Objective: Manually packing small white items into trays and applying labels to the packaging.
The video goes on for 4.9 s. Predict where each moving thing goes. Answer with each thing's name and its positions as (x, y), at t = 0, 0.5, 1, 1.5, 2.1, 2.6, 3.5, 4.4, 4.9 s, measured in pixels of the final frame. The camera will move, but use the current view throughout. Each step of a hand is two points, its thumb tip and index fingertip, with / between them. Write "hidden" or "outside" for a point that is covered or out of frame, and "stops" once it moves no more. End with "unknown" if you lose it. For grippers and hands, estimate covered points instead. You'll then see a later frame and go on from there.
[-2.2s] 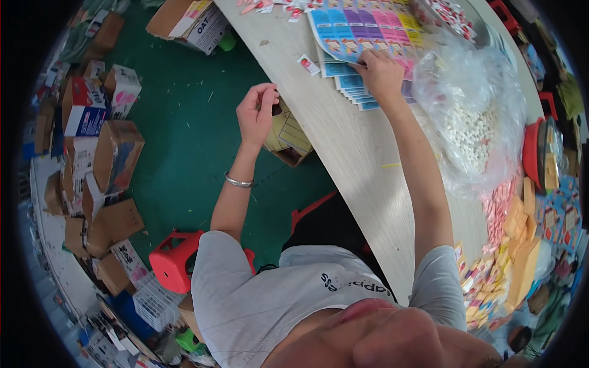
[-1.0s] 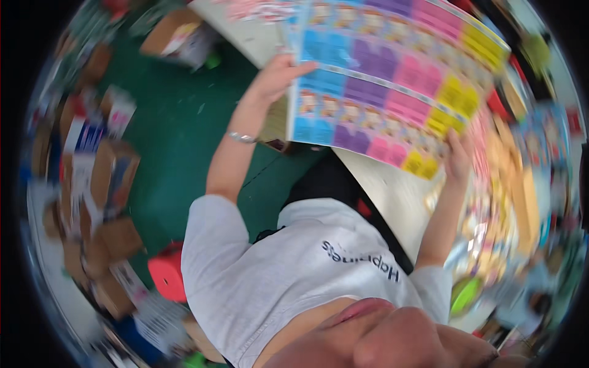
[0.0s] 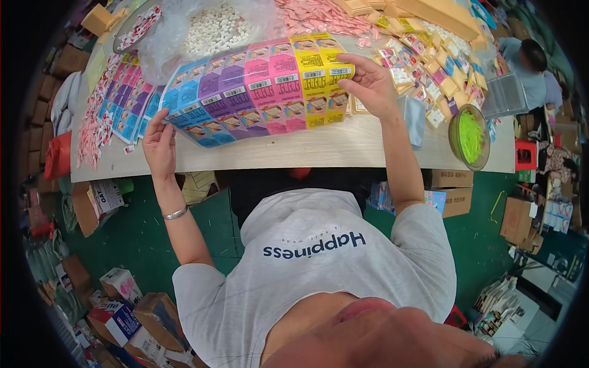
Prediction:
multicolored label sheet: (258, 90) (260, 90) (265, 95) (314, 163) (315, 164) (313, 159) (240, 116) stops
blue label strip: hidden hidden hidden (261, 165) (267, 163) (263, 163) (398, 155) (414, 121) (423, 125)
blue label strip: hidden hidden hidden (279, 165) (285, 163) (282, 170) (200, 115) stops
left hand: (169, 124)/(165, 108) (175, 124)/(165, 107) (168, 125)/(167, 120) (255, 128)/(250, 133) (261, 132)/(257, 137) (253, 132)/(258, 132) (367, 145)/(377, 110) (407, 116)/(395, 114) (416, 121)/(402, 116)
right hand: (339, 82)/(334, 56) (343, 84)/(336, 64) (361, 79)/(356, 64) (376, 138)/(383, 129) (348, 163)/(371, 139) (267, 138)/(257, 127) (429, 152)/(440, 148) (428, 122)/(435, 121) (442, 126)/(451, 125)

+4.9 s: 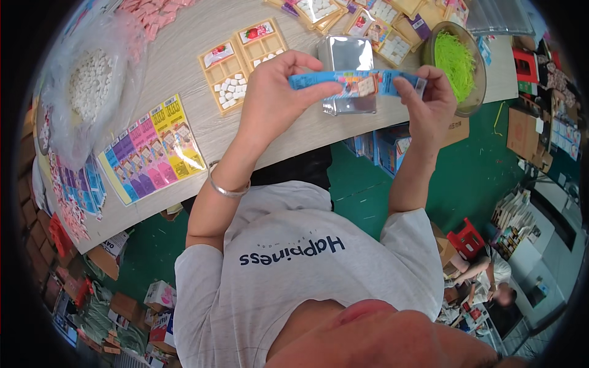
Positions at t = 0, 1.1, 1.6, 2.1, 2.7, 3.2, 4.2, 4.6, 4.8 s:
blue label strip: (357, 85) (360, 65) (234, 81) (230, 106) (244, 170) (240, 199) (241, 226) (235, 235) (241, 239)
beige tray of white pieces: (226, 75) (226, 75) (226, 75) (232, 112) (244, 174) (241, 198) (231, 227) (230, 233) (232, 233)
clear plastic lid: (350, 74) (348, 68) (238, 95) (233, 112) (245, 173) (242, 196) hidden hidden hidden
left hand: (339, 86)/(315, 81) (345, 63)/(324, 60) (218, 89)/(219, 91) (222, 109)/(209, 115) (239, 185)/(242, 182) (226, 202)/(233, 183) (222, 236)/(202, 238) (220, 241)/(225, 244) (226, 244)/(231, 244)
right hand: (396, 75)/(413, 68) (387, 59)/(400, 56) (256, 65)/(262, 47) (245, 97)/(249, 85) (252, 157)/(258, 144) (235, 179)/(224, 164) (245, 237)/(242, 233) (246, 237)/(245, 239) (243, 234)/(239, 237)

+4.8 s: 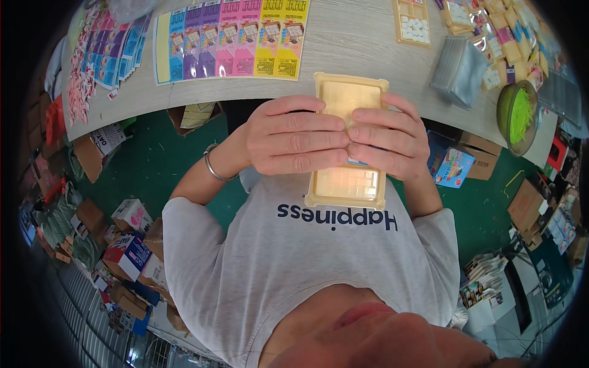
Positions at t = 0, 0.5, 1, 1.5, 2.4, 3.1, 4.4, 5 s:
multicolored label sheet: (230, 41) (230, 41) (246, 45) (238, 71) (229, 62) (233, 61) (210, 53) (210, 53)
blue label strip: (353, 152) hidden hidden hidden hidden hidden (485, 43) (485, 43)
beige tray of white pieces: (348, 141) (514, 56) hidden hidden hidden hidden (486, 44) (486, 44)
blue label strip: (177, 44) (177, 44) (191, 51) (192, 97) (194, 79) (197, 74) (484, 73) (472, 69)
beige tray of white pieces: (412, 18) (412, 18) (408, 9) (352, 3) (362, 17) stops
left hand: (326, 152)/(340, 153) (305, 33)/outside (301, 47)/outside (225, 56)/(205, 32) (168, 53)/(172, 49) (171, 46)/(170, 38) (463, 60)/(446, 51) (453, 58)/(437, 53)
right hand: (354, 150)/(354, 149) (512, 57)/(517, 57) (388, 23)/(422, 14) (297, 39)/outside (182, 50)/(171, 45) (185, 44)/(179, 42) (487, 82)/(494, 83) (476, 79)/(483, 78)

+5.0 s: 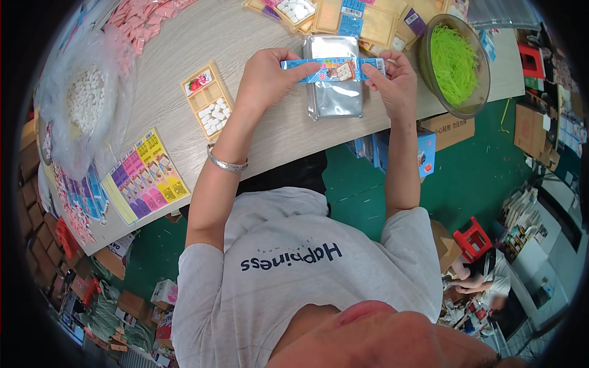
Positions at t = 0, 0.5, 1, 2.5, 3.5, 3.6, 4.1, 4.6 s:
blue label strip: (333, 71) (290, 139) (213, 96) (219, 192) (217, 244) (212, 232) hidden hidden
beige tray of white pieces: (210, 99) (210, 99) (210, 99) (216, 194) (202, 243) (198, 238) outside hidden
clear plastic lid: (334, 76) (266, 127) (211, 104) (222, 190) hidden hidden hidden hidden
left hand: (316, 68)/(300, 73) (256, 143)/(251, 130) (200, 101)/(199, 107) (218, 202)/(216, 189) (210, 242)/(209, 245) (209, 235)/(205, 234) (150, 169)/(123, 150) (146, 169)/(121, 150)
right hand: (364, 65)/(377, 56) (327, 144)/(354, 104) (228, 83)/(242, 60) (239, 189)/(229, 175) (218, 236)/(210, 239) (214, 230)/(203, 227) unknown

